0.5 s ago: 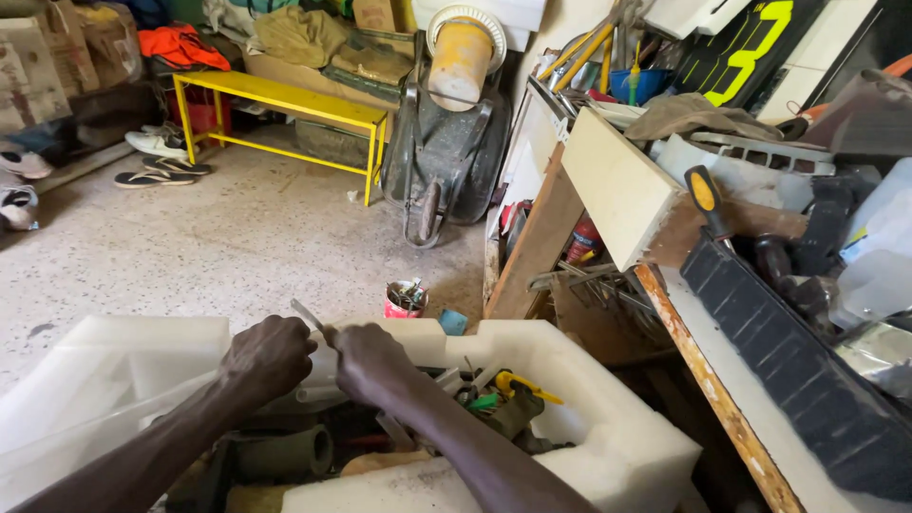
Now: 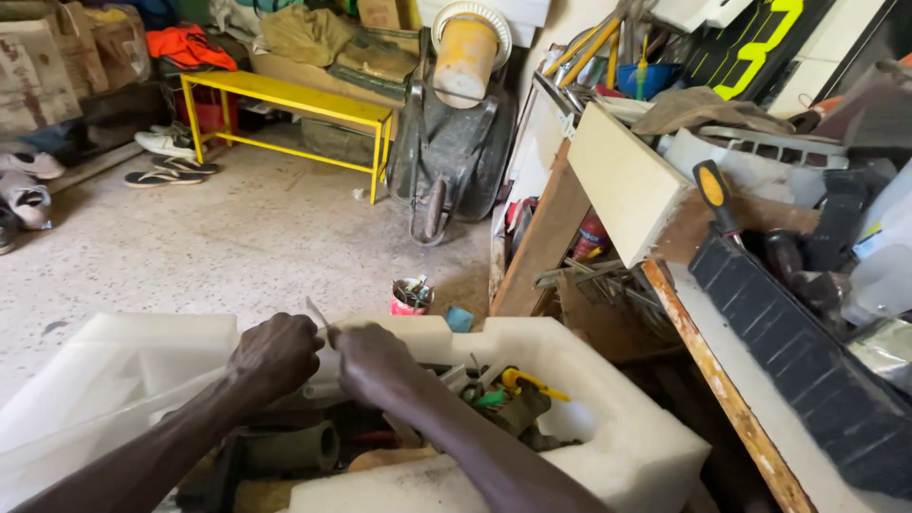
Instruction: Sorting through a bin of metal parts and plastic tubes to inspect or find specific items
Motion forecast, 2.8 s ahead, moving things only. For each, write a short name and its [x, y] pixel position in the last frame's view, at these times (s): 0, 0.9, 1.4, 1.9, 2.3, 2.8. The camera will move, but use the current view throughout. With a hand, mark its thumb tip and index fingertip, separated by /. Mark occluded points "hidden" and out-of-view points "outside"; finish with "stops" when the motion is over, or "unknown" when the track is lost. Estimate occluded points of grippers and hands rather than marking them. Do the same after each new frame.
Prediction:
long translucent plastic tube: [161, 400] [157, 405] [158, 400] [170, 397] [160, 400] [187, 387]
right hand: [345, 372]/[341, 364] [361, 368]/[370, 379] [367, 371]/[356, 373] [361, 370]/[354, 369] [338, 362]/[336, 359] [349, 369]/[332, 354]

